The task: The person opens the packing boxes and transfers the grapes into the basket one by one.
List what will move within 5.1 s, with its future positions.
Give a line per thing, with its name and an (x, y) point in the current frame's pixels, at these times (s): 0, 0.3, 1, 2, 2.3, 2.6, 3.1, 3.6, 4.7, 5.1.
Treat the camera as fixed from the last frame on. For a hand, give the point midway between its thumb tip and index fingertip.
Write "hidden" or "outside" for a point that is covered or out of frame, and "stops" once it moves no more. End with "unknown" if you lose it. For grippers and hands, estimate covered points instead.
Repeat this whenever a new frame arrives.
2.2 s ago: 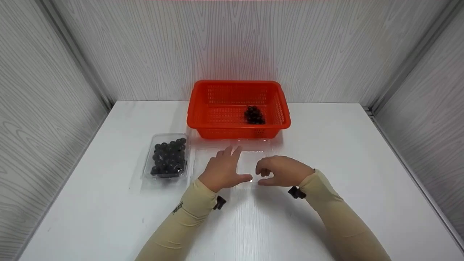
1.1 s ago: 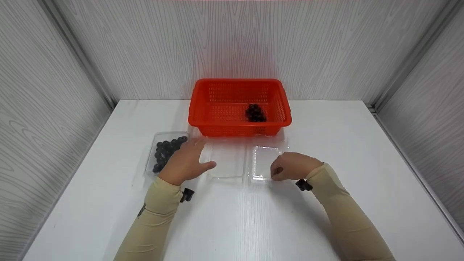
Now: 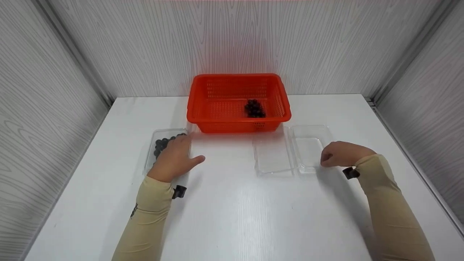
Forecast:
clear plastic clamshell grape box: (168, 152) (168, 152) (174, 154) (237, 156) stops
large bunch of dark grapes: (170, 152) (170, 152) (176, 154) (238, 155) stops
left hand: (195, 142) (186, 141) (182, 146) (237, 158) (241, 158) (242, 159) stops
right hand: (319, 162) (316, 159) (293, 153) (256, 162) (256, 164) (254, 166) stops

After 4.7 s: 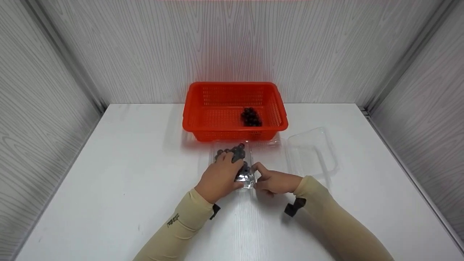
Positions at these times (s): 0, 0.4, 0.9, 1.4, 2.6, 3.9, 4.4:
left hand: (239, 172) (239, 172) (240, 172) (240, 173) (248, 166) (250, 160) (248, 157)

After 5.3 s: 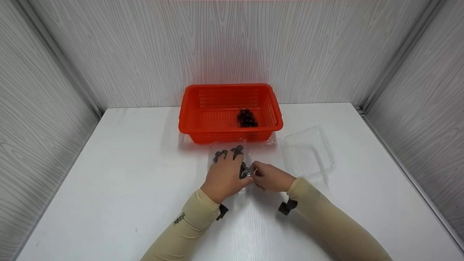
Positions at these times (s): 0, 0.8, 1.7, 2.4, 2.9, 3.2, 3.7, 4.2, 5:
left hand: (244, 163) (245, 164) (245, 164) (247, 159) (237, 154) (211, 147) (179, 149) (180, 155) (215, 171)

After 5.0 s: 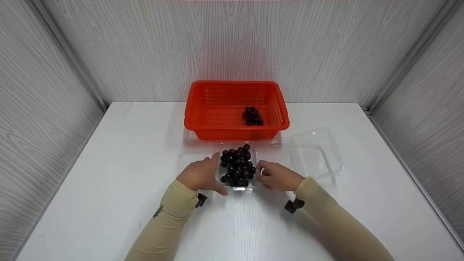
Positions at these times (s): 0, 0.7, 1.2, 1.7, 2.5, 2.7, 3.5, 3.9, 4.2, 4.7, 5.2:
right hand: (255, 175) (256, 169) (244, 163) (235, 164) (232, 168) (235, 168) stops

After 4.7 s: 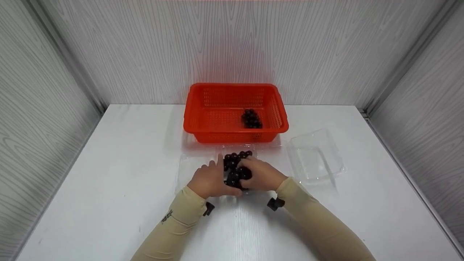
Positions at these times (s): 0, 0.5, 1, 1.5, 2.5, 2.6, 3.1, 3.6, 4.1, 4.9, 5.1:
large bunch of dark grapes: (237, 170) (238, 170) (237, 169) (237, 169) (237, 169) (237, 169) (237, 168) (238, 165) (242, 157) (243, 147) (245, 143)
right hand: (237, 174) (237, 173) (237, 174) (238, 173) (236, 173) (236, 173) (235, 171) (237, 166) (243, 158) (245, 150) (247, 147)

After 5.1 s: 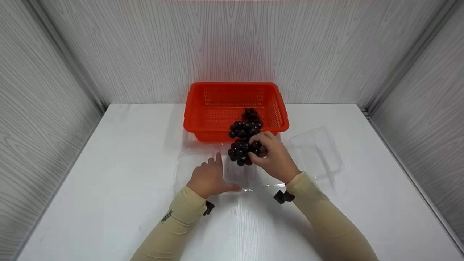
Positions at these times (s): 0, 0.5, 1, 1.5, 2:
large bunch of dark grapes: (245, 142) (247, 140) (248, 134) (249, 121) (241, 108)
right hand: (247, 146) (248, 144) (250, 139) (251, 124) (241, 106)

